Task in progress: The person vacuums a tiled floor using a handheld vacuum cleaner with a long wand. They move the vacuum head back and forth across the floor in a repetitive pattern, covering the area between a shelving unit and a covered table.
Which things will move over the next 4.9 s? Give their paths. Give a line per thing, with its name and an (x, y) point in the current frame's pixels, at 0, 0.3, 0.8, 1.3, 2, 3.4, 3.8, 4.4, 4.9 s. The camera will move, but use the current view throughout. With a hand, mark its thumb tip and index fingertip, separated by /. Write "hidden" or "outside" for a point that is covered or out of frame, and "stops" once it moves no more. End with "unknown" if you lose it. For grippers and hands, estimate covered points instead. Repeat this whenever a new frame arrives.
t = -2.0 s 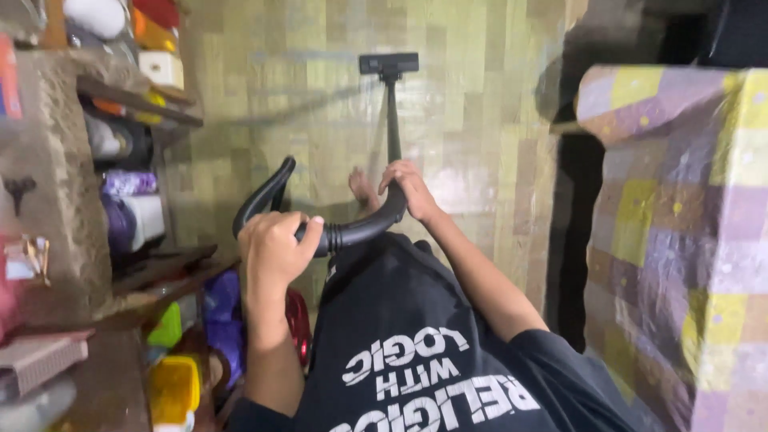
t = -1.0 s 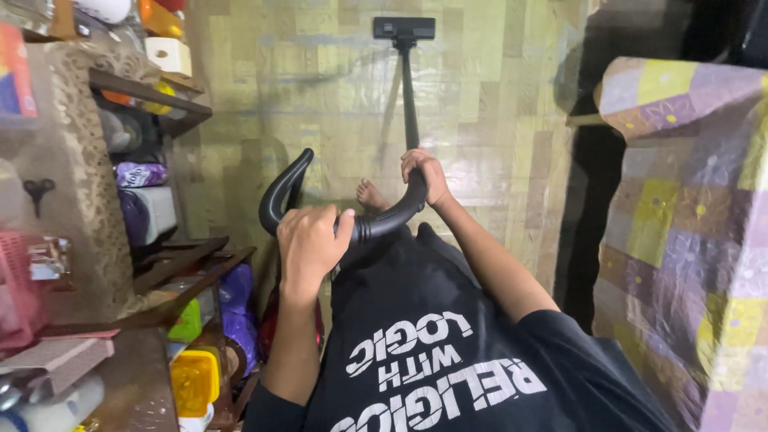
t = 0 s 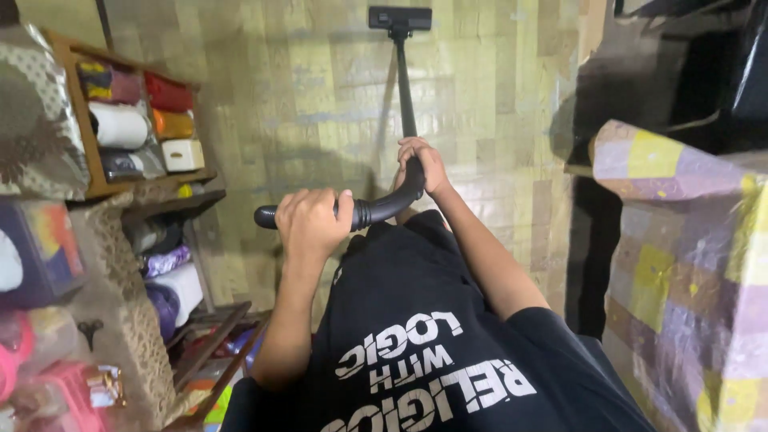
black vacuum wand with hose and floor head: (409, 127) (418, 65) outside outside (430, 85) (446, 367) (457, 390) (449, 307) (464, 213)
left hand: (345, 195)/(332, 209) (348, 131)/(334, 149) (324, 32)/(314, 53) outside/(310, 27) (360, 147)/(344, 169) outside outside (391, 372)/(377, 375) (396, 265)/(381, 276)
right hand: (417, 144)/(399, 167) (424, 88)/(406, 116) outside/(392, 26) outside/(390, 1) (433, 103)/(416, 128) (454, 346)/(442, 350) (459, 370)/(443, 375) (452, 306)/(436, 308) (463, 220)/(442, 230)

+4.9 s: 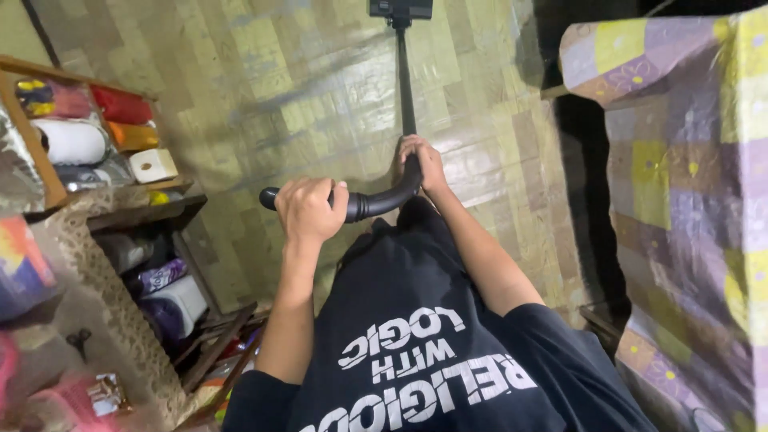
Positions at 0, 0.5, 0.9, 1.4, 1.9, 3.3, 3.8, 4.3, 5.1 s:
black vacuum wand with hose and floor head: (409, 125) outside outside outside outside (431, 177) (457, 250) (478, 304) (410, 221)
left hand: (338, 184)/(329, 202) (347, 37)/(336, 63) outside outside outside (379, 248)/(361, 261) (408, 330)/(390, 349) (442, 405)/(432, 415) (368, 312)/(360, 329)
right hand: (419, 143)/(402, 161) (432, 20)/(416, 50) outside outside outside (435, 193)/(426, 199) (465, 242)/(445, 256) (479, 288)/(465, 309) (425, 215)/(417, 230)

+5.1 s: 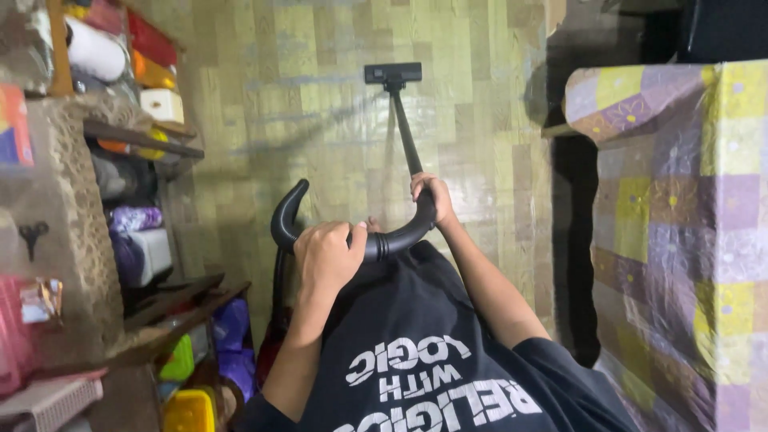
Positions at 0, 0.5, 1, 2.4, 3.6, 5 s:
black vacuum wand with hose and floor head: (415, 164) (406, 49) outside outside (403, 86) (432, 202)
left hand: (360, 226)/(346, 248) (345, 96)/(332, 111) outside outside (321, 119)/(313, 149) (388, 285)/(385, 317)
right hand: (427, 177)/(416, 193) (409, 81)/(403, 99) outside outside (416, 110)/(398, 130) (439, 207)/(427, 232)

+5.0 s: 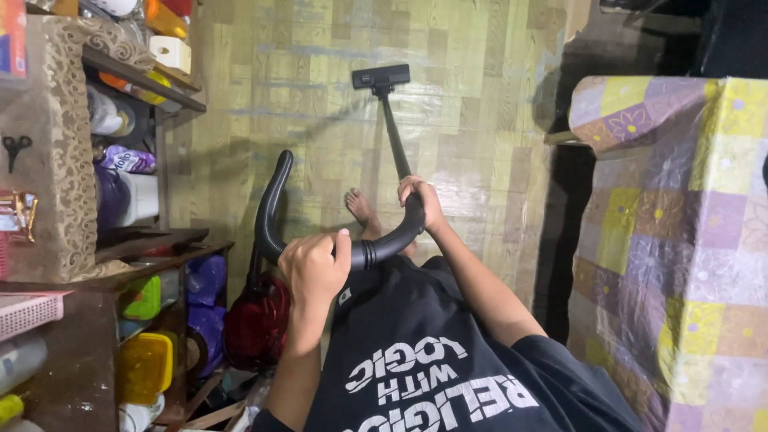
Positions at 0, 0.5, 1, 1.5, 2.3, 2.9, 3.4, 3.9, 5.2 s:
black vacuum wand with hose and floor head: (403, 167) (379, 95) outside outside outside outside outside (344, 48) (423, 231)
left hand: (339, 233)/(331, 265) (313, 143)/(306, 175) (302, 14)/(294, 45) outside outside outside outside (245, 68)/(238, 82) (361, 304)/(346, 308)
right hand: (415, 180)/(400, 204) (400, 117)/(389, 140) (393, 29)/(377, 54) outside outside outside outside/(367, 6) (373, 79)/(350, 102) (437, 233)/(418, 258)

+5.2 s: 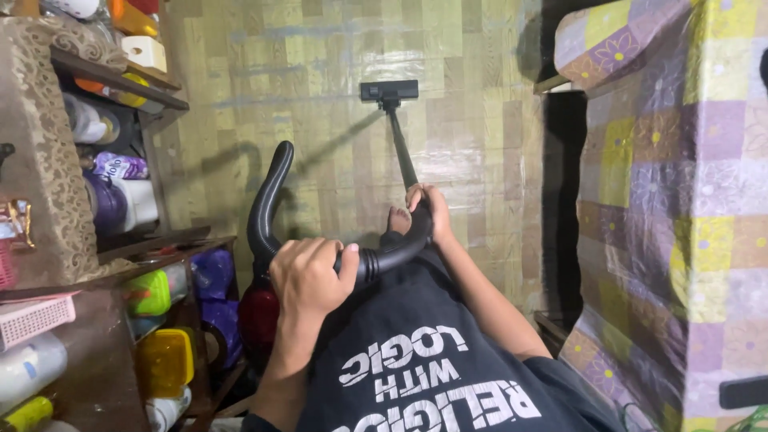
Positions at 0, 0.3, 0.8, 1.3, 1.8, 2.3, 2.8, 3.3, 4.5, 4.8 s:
black vacuum wand with hose and floor head: (409, 175) (394, 209) (399, 217) (420, 203) (431, 200) (428, 215) (429, 239) (431, 237) (457, 230) (452, 231)
left hand: (351, 247)/(338, 256) (333, 282)/(322, 291) (358, 330)/(337, 293) (375, 302)/(351, 278) (410, 312)/(375, 286) (401, 327)/(377, 301) (358, 331)/(352, 327) (363, 342)/(362, 338) (455, 362)/(418, 324) (436, 342)/(411, 311)
right hand: (426, 182)/(411, 209) (412, 210)/(395, 234) (425, 207)/(401, 232) (420, 230)/(407, 207) (418, 213)/(424, 215) (414, 237)/(414, 225) (408, 266)/(413, 250) (413, 247)/(421, 246) (437, 251)/(446, 240) (434, 259)/(443, 249)

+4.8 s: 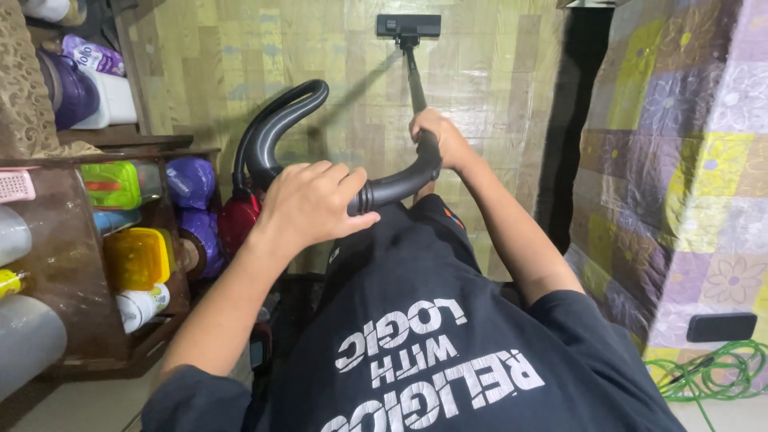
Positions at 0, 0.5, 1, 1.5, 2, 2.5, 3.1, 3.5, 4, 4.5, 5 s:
black vacuum wand with hose and floor head: (419, 103) (422, 95) (448, 61) outside outside outside outside outside outside outside outside
left hand: (380, 214)/(354, 177) (375, 197)/(335, 169) (375, 136)/(357, 140) (350, 49)/(331, 56) outside outside outside outside outside outside outside
right hand: (403, 151)/(415, 141) (404, 142)/(414, 135) (465, 91)/(433, 92) (424, 32)/(420, 53) outside outside outside outside outside outside outside

